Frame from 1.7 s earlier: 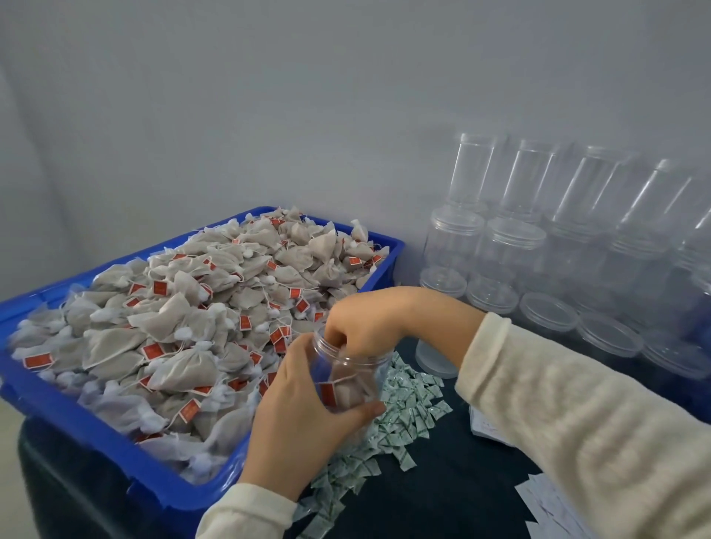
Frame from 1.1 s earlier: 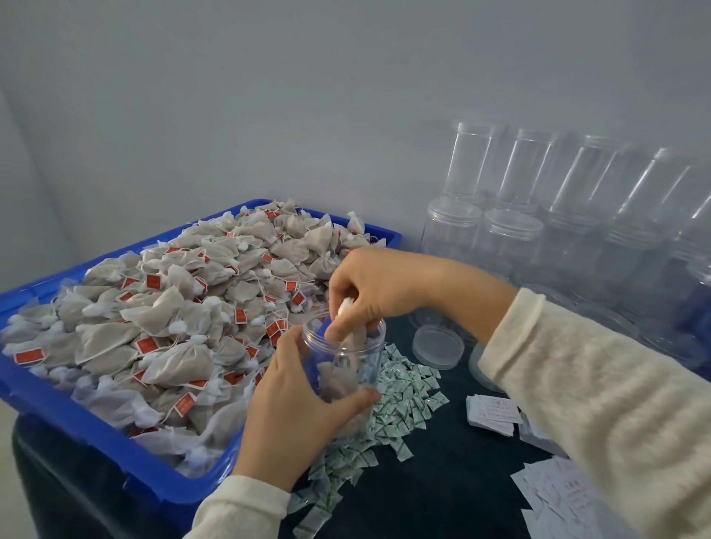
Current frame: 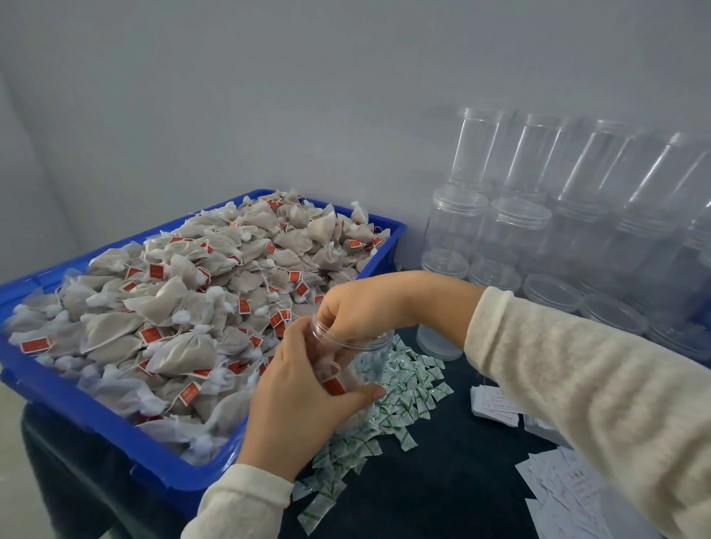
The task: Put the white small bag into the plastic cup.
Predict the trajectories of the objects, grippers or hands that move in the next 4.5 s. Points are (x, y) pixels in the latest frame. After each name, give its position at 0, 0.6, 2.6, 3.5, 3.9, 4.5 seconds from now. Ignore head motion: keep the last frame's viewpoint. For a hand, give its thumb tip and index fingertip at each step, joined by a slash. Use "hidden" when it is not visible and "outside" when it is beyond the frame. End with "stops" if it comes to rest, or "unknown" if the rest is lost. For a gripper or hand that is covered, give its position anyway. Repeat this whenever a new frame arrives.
clear plastic cup: (350, 369) (353, 372) (338, 343) (348, 356) stops
white tea bag with red tag: (337, 365) (337, 389) hidden hidden hidden hidden
white tea bag with red tag: hidden hidden (303, 274) (354, 286) (352, 343) (350, 366)
left hand: (391, 396)/(330, 322) (393, 403)/(333, 319) (444, 382)/(389, 312) (391, 387)/(318, 314) (393, 389)/(318, 313) (393, 393)/(321, 317)
right hand: (322, 346)/(319, 359) (335, 364)/(328, 373) (303, 278)/(312, 278) (342, 294)/(355, 277) (347, 312)/(358, 315) (340, 335)/(353, 342)

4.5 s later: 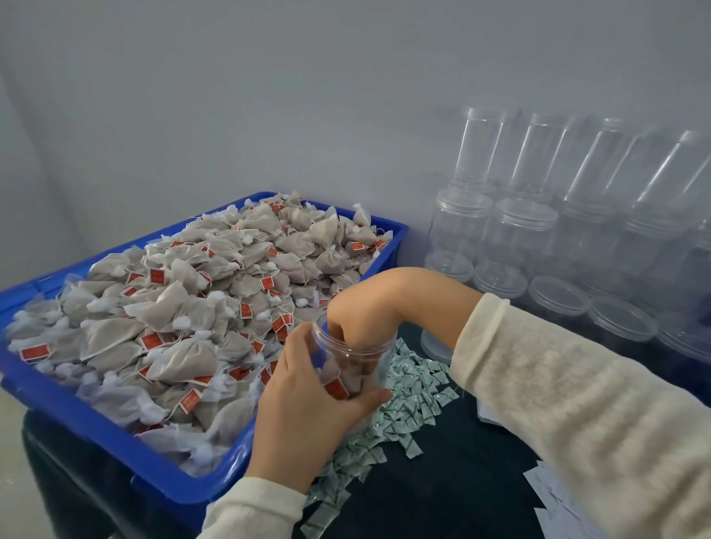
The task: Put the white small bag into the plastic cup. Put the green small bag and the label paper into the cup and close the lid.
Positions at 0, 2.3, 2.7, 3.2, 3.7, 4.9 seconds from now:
clear plastic cup: (351, 367) hidden (348, 351) (383, 370) (450, 373) (377, 400)
white tea bag with red tag: hidden hidden (347, 232) (400, 301) (444, 373) hidden

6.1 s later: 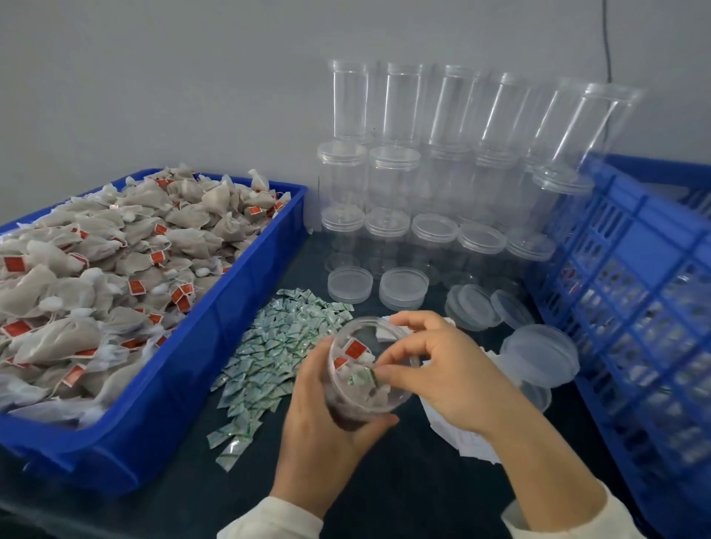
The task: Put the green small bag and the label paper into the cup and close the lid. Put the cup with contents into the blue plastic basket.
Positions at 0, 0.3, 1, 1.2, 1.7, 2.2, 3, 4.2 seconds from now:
clear plastic cup: (367, 372) (385, 381) (360, 372) (359, 371) (353, 373) (397, 381) (586, 385) hidden
small green sachet: (363, 378) (387, 405) (363, 389) (360, 389) (353, 389) hidden hidden hidden
white label paper: (395, 323) (395, 323) (395, 323) (394, 328) (413, 273) (433, 379) (622, 424) hidden
left hand: (397, 431)/(345, 347) (415, 440)/(370, 355) (400, 446)/(340, 348) (395, 444)/(342, 348) (391, 437)/(325, 346) (442, 446)/(377, 345) (632, 495)/(567, 331) unknown
right hand: (368, 375)/(369, 373) (374, 390)/(372, 383) (399, 331)/(396, 316) (396, 333)/(387, 316) (403, 272)/(402, 284) (400, 376)/(405, 379) (611, 409)/(587, 249) unknown

